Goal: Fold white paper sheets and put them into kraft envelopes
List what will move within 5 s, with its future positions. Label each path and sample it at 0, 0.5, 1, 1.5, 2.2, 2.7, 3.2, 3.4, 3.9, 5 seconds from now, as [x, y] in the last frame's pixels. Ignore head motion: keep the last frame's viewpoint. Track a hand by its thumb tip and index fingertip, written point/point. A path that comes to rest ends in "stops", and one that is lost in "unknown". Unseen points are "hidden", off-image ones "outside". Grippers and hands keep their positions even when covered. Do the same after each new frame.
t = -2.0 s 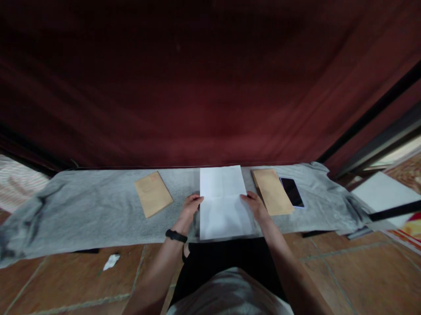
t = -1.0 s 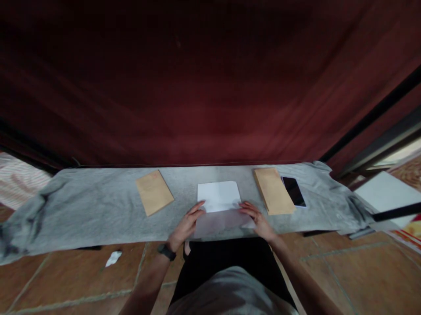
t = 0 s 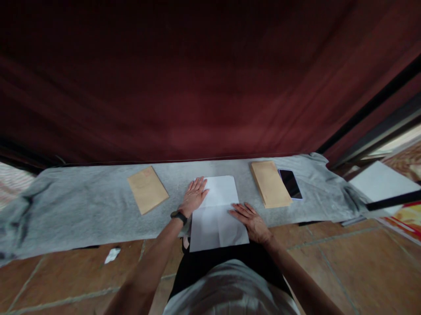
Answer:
white paper sheet: [218, 211] [217, 210] [216, 197] [216, 191] stops
left hand: [208, 192]/[208, 182] [184, 243]/[207, 229] [197, 209]/[198, 210] [198, 189]/[197, 195] [199, 189]/[196, 190] [219, 193]/[216, 184] [221, 195]/[217, 184] [217, 196]/[217, 185] [214, 194]/[209, 183] [192, 196]/[189, 188]
right hand: [240, 228]/[230, 214] [241, 228]/[230, 219] [238, 208]/[236, 209] [235, 192]/[237, 194] [220, 194]/[220, 184] [221, 196]/[219, 186] [231, 184]/[233, 175] [217, 191]/[215, 182] [220, 189]/[220, 180] [229, 183]/[230, 186]

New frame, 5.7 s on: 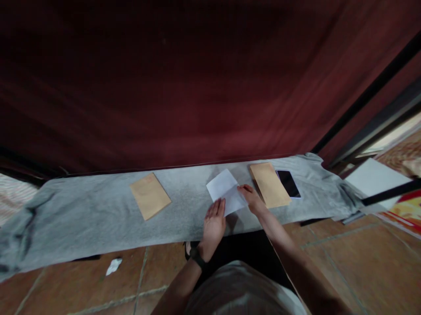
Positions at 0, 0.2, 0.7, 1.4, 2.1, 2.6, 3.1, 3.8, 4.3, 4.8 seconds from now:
white paper sheet: [226, 192] [220, 188] [220, 197] [221, 198] [220, 199] [220, 197] [220, 198] [224, 171] [223, 203] [224, 204]
left hand: [224, 213]/[225, 201] [218, 200]/[223, 196] [210, 208]/[206, 202] [231, 210]/[229, 194] [220, 206]/[219, 194] [214, 204]/[214, 193] [209, 200]/[204, 189] [193, 196]/[194, 189] [222, 207]/[226, 199] [216, 196]/[217, 187]
right hand: [240, 185]/[238, 190] [243, 182]/[235, 182] [222, 210]/[219, 200] [227, 212]/[222, 200] [238, 205]/[237, 195] [219, 197]/[218, 189] [239, 194]/[240, 187] [242, 184]/[238, 181] [236, 224]/[228, 220] [237, 227]/[228, 220]

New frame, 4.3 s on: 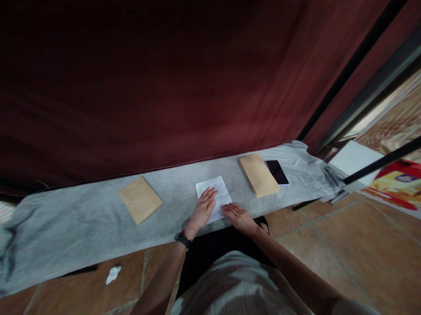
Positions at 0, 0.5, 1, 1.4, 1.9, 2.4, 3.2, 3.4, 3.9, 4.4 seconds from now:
left hand: [213, 202]/[217, 194] [208, 192]/[208, 183] [204, 228]/[212, 217] [205, 214]/[207, 210] [201, 199]/[201, 202] [200, 194]/[198, 197] [200, 193]/[197, 195] [203, 192]/[200, 188] [211, 199]/[207, 188] [214, 200]/[207, 189]
right hand: [229, 216]/[221, 213] [230, 219]/[221, 214] [227, 222]/[220, 219] [231, 209]/[229, 210] [226, 192]/[226, 193] [224, 187]/[225, 186] [215, 199]/[215, 188] [215, 200]/[214, 188] [220, 197]/[218, 187] [219, 201]/[218, 191]

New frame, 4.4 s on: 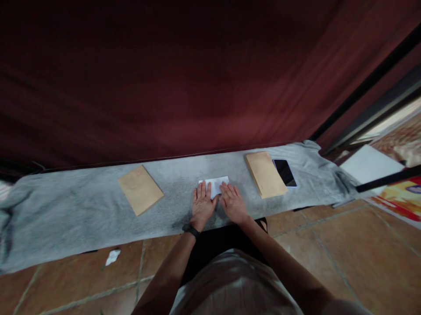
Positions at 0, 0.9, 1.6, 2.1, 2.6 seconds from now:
white paper sheet: [214, 188] [215, 188] [218, 173] [214, 201] [214, 201]
left hand: [217, 196]/[210, 184] [205, 190]/[204, 180] [205, 185]/[209, 183] [201, 217]/[213, 209] [217, 207]/[214, 193]
right hand: [223, 198]/[222, 187] [223, 210]/[221, 197] [241, 198]/[245, 183] [224, 211]/[220, 201] [224, 213]/[220, 202]

